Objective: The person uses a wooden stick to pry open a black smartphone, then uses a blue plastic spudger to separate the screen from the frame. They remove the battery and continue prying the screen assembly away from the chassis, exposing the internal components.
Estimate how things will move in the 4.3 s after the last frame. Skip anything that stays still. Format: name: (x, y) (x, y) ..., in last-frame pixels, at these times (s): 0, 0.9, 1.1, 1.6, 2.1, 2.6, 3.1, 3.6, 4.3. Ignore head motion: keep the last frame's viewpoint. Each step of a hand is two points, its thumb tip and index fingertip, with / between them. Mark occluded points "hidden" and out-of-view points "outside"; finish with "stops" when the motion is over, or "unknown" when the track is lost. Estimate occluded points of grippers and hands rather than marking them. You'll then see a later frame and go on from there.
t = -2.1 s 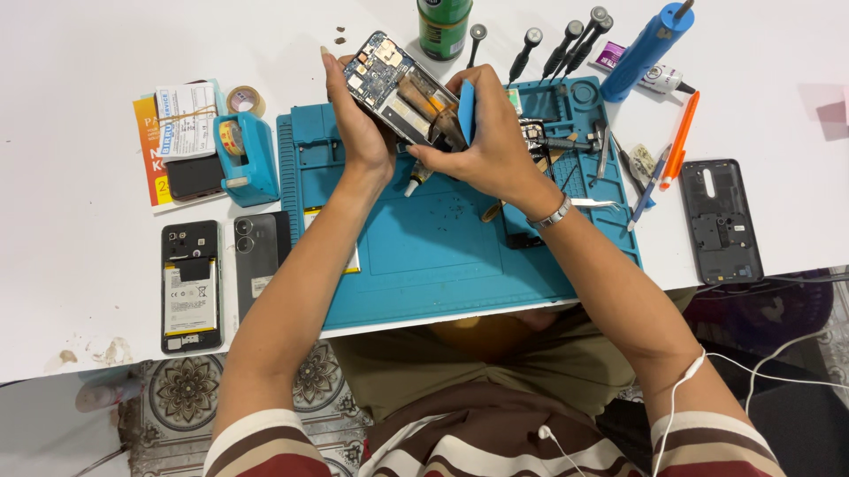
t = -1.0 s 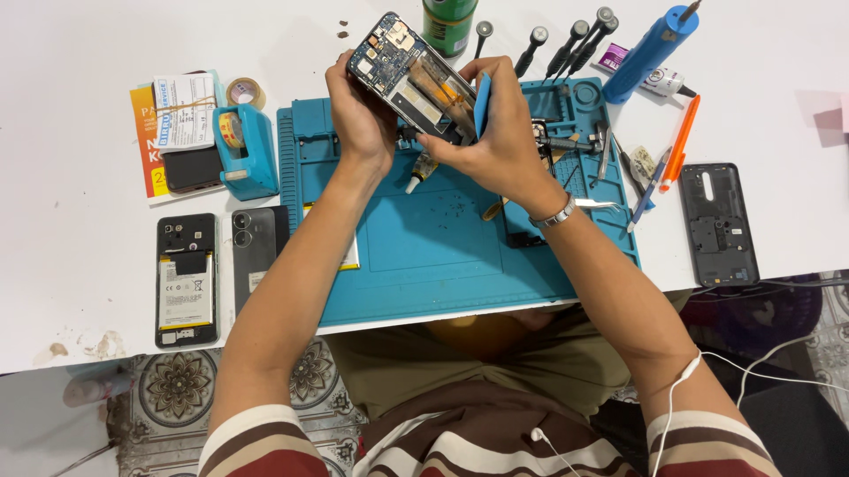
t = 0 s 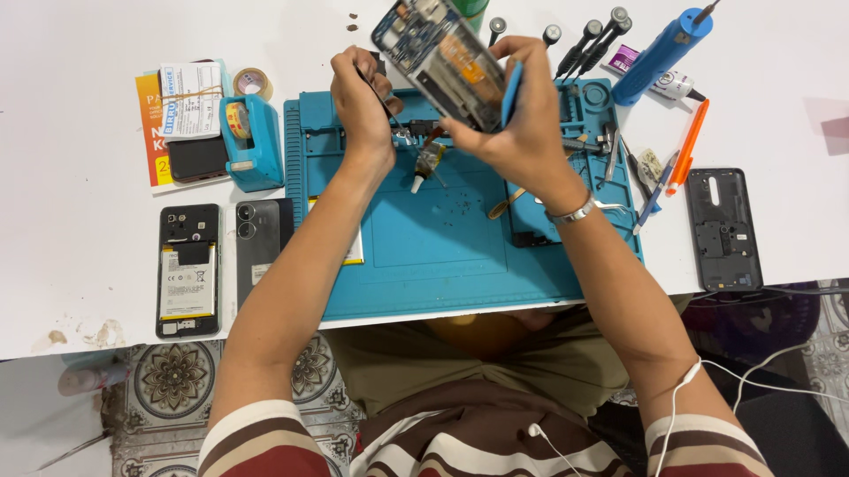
phone chassis with circuit board: (444, 61) (438, 53) (440, 54) (438, 58) (439, 82) (391, 192) (407, 79) (361, 107) (352, 93)
black phone screen panel: (379, 101) (392, 116) (392, 129) (384, 143) (359, 132) (306, 96) (354, 197) stops
flat blue plastic pry tool: (512, 93) (524, 78) (522, 79) (506, 86) (508, 77) (449, 161) (472, 97) (443, 111) (476, 133)
left hand: (347, 50)/(362, 74) (331, 47)/(352, 71) (336, 50)/(355, 72) (339, 41)/(367, 79) (290, 19)/(344, 63) outside/(304, 45) (358, 63)/(324, 81) (289, 44)/(359, 59) (262, 31)/(355, 33)
right hand: (447, 125)/(498, 60) (458, 106)/(507, 83) (456, 104)/(508, 83) (452, 101)/(492, 84) (480, 93)/(481, 93) (427, 228)/(434, 166) (415, 135)/(449, 97) (422, 123)/(460, 110) outside

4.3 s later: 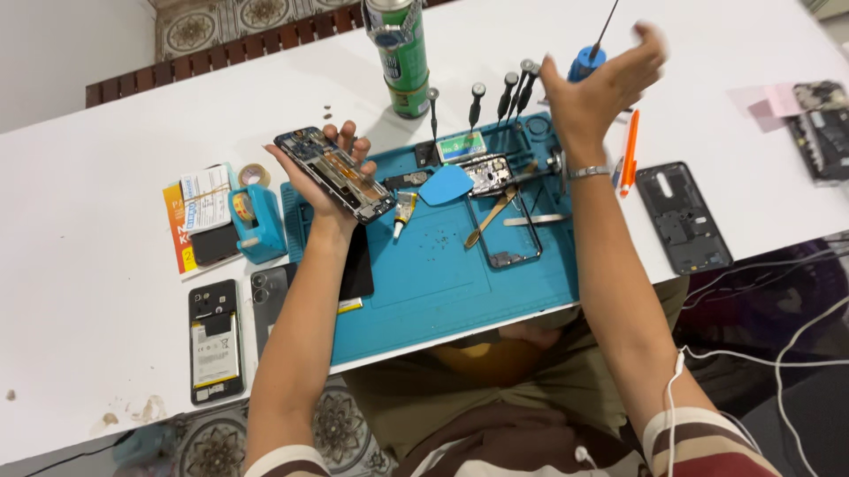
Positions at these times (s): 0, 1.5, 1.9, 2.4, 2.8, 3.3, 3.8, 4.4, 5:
phone chassis with circuit board: (334, 174) (322, 153) (324, 155) (326, 156) (327, 157) (324, 160) (325, 163) stops
blue rotary tool with metal rod: (585, 66) (414, 178) (413, 180) (412, 181) (411, 181) (412, 179) stops
left hand: (255, 142)/(328, 128) (286, 125)/(288, 116) (287, 127)/(298, 118) (290, 123)/(304, 117) (297, 121)/(300, 120) (304, 117)/(312, 118) (308, 117)/(316, 119) (310, 119)/(317, 119) (314, 121)/(320, 124)
right hand: (550, 46)/(637, 13) (409, 196)/(411, 154) (408, 198)/(411, 156) (408, 199)/(411, 158) (406, 198)/(410, 160) (406, 198)/(411, 158) (402, 194)/(409, 156) stops

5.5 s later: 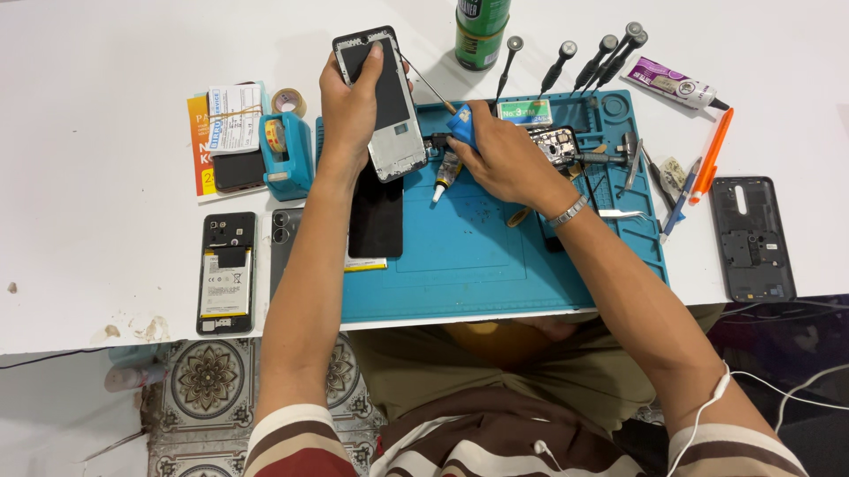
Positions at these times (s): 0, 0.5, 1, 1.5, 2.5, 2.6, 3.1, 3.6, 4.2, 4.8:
phone chassis with circuit board: (381, 103) (385, 105) (393, 115) (393, 111) (393, 112) (393, 112) (394, 110) (382, 104) (347, 91) (348, 92)
blue rotary tool with metal rod: (466, 126) (464, 129) (470, 127) (469, 129) (470, 130) (470, 129) (471, 128) (484, 121) (468, 145) (465, 144)
left hand: (378, 48)/(381, 52) (375, 50)/(386, 54) (390, 58)/(404, 66) (384, 56)/(397, 61) (385, 56)/(401, 64) (385, 55)/(401, 64) (388, 56)/(400, 63) (373, 51)/(390, 59) (296, 43)/(320, 46) (308, 37)/(342, 41)
right hand: (451, 143)/(467, 108) (451, 144)/(469, 113) (454, 140)/(472, 113) (454, 145)/(475, 122) (455, 146)/(476, 124) (454, 146)/(475, 125) (455, 143)/(476, 121) (468, 134)/(484, 109) (460, 165)/(458, 124) (458, 166)/(456, 125)

